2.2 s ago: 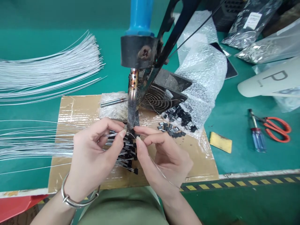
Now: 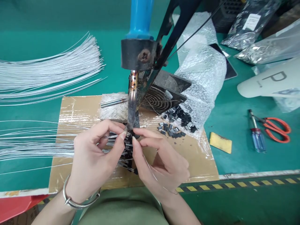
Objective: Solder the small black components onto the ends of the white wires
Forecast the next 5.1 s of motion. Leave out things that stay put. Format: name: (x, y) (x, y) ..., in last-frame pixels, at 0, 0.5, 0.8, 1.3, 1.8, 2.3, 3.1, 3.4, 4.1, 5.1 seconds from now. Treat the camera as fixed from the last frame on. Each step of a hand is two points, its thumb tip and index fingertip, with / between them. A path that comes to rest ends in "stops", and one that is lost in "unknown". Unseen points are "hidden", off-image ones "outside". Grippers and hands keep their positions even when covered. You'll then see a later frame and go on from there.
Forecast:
thin silver solder wire: (152, 173) (152, 173) (152, 173) (152, 173) (168, 161) (157, 165) (155, 166) (155, 166) (155, 166) (188, 163)
pair of white wires: (61, 136) (61, 136) (60, 136) (60, 136) (60, 136) (61, 136) (62, 135) (61, 135) (61, 136) (54, 143)
small black component: (129, 136) (129, 136) (129, 136) (129, 135) (128, 134) (129, 135) (129, 134) (129, 135) (129, 135) (128, 142)
left hand: (124, 135)/(125, 139) (124, 135)/(125, 139) (124, 134)/(125, 139) (125, 134)/(125, 138) (124, 134)/(125, 139) (124, 135)/(125, 140) (124, 135)/(125, 139) (123, 135)/(124, 139) (123, 134)/(125, 139) (120, 143)/(125, 143)
right hand: (136, 143)/(135, 146) (135, 142)/(135, 145) (135, 142)/(134, 145) (136, 141)/(135, 145) (155, 137)/(152, 135) (145, 145)/(147, 153) (139, 145)/(141, 151) (139, 144)/(141, 151) (139, 143)/(141, 150) (169, 133)/(171, 140)

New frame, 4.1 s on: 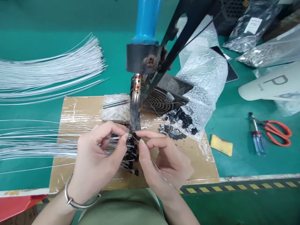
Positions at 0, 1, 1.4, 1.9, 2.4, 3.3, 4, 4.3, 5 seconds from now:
thin silver solder wire: (157, 167) (189, 165) (194, 167) (196, 163) (198, 174) (154, 179) (160, 168) (161, 171) (160, 167)
pair of white wires: (64, 136) (57, 143) hidden hidden hidden hidden hidden hidden hidden
small black component: (131, 136) (129, 144) hidden hidden hidden hidden hidden hidden hidden
pair of white wires: hidden hidden (23, 98) (4, 92) outside (54, 146) (59, 144) stops
left hand: (124, 135)/(126, 141) (122, 144)/(126, 144) (76, 92)/(75, 93) (59, 81)/(61, 77) (73, 149)/(71, 153) (107, 164)/(111, 158) (123, 154)/(121, 158) (125, 154)/(123, 157) (124, 153)/(122, 159)
right hand: (141, 145)/(143, 152) (170, 135)/(172, 142) (176, 135)/(176, 142) (179, 135)/(178, 141) (183, 147)/(172, 155) (126, 166)/(129, 174) (155, 148)/(137, 154) (137, 155)/(129, 156) (134, 157)/(131, 157)

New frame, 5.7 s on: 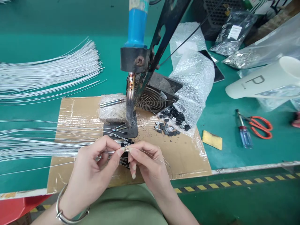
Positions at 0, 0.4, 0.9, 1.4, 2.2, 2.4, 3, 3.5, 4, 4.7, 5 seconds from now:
thin silver solder wire: (156, 158) (157, 152) (153, 159) (153, 159) (155, 160) (155, 161) (196, 165) (198, 175) (181, 161) (160, 159) (159, 159)
pair of white wires: (59, 149) (60, 152) (59, 150) (60, 149) (60, 150) (60, 150) (61, 149) (62, 148) (62, 147) stops
small black component: hidden hidden hidden hidden hidden hidden (170, 133) (170, 141) (155, 140) (129, 144) (129, 144)
left hand: (121, 150)/(120, 156) (120, 148)/(121, 152) (120, 147)/(118, 149) (121, 149)/(121, 152) (122, 149)/(121, 152) (122, 149)/(122, 150) (120, 145)/(120, 146) (119, 145)/(119, 147) (119, 144)/(119, 147) (126, 147)/(128, 153) (126, 146)/(128, 152)
right hand: (132, 149)/(129, 154) (132, 147)/(129, 150) (129, 150)/(126, 148) (130, 149)/(128, 151) (133, 149)/(131, 151) (133, 148)/(130, 150) (172, 135)/(173, 132) (172, 142)/(170, 140) (155, 142)/(156, 141) (132, 143)/(132, 144) (132, 144)/(132, 145)

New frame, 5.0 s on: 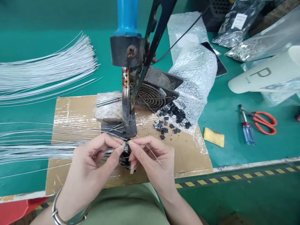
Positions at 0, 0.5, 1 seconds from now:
thin silver solder wire: (158, 161) (158, 160) (158, 169)
small black component: (127, 145) (127, 145) (125, 138)
left hand: (123, 147)/(125, 154) (123, 146)/(124, 152) (122, 141)/(122, 146)
right hand: (129, 145)/(129, 146) (133, 143)/(130, 145) (147, 144)/(145, 142)

